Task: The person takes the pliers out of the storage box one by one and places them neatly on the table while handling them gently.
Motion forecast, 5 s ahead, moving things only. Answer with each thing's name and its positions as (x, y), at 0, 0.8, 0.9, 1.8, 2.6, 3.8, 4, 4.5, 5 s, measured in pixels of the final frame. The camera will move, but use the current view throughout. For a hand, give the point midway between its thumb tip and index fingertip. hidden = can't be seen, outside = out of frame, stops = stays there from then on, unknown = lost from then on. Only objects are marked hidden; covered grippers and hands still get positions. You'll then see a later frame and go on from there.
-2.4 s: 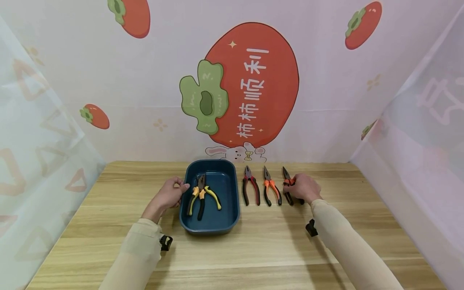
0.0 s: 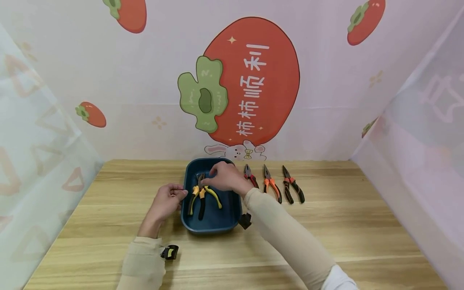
black combination pliers with light orange collars: (199, 193) (200, 191) (200, 191) (198, 189) (207, 181) (243, 181) (249, 183) (264, 186) (285, 188)
right hand: (202, 181) (194, 193) (193, 193) (193, 194) (202, 184) (237, 184) (244, 186) (260, 187) (281, 188)

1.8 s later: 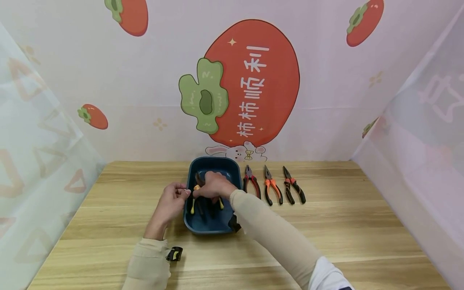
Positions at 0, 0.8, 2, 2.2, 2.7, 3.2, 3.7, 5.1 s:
black combination pliers with light orange collars: (199, 189) (208, 182) (244, 181) (250, 183) (265, 186) (286, 188) (303, 183) (311, 184)
right hand: (194, 195) (203, 185) (238, 184) (245, 186) (260, 188) (281, 188) (298, 183) (307, 185)

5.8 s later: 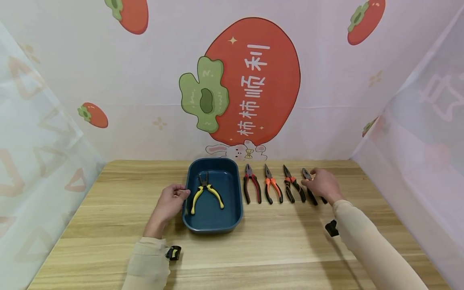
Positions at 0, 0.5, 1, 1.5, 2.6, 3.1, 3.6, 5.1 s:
yellow-handled long-nose pliers: (205, 188) (205, 188) (205, 188) (205, 188) (205, 187) (206, 188) (207, 190) (221, 181)
right hand: (304, 178) (279, 174) (242, 175) (214, 176) (199, 194) (199, 196) (199, 198) (215, 188)

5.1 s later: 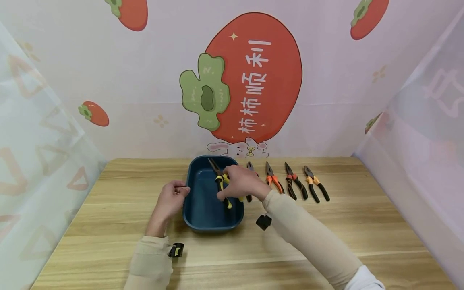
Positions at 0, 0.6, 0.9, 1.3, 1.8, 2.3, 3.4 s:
yellow-handled long-nose pliers: (223, 179) (253, 179) (273, 180) (300, 180) (329, 181) (335, 180) (335, 181)
right hand: (217, 186) (248, 186) (269, 187) (296, 186) (326, 185) (333, 186) (332, 184)

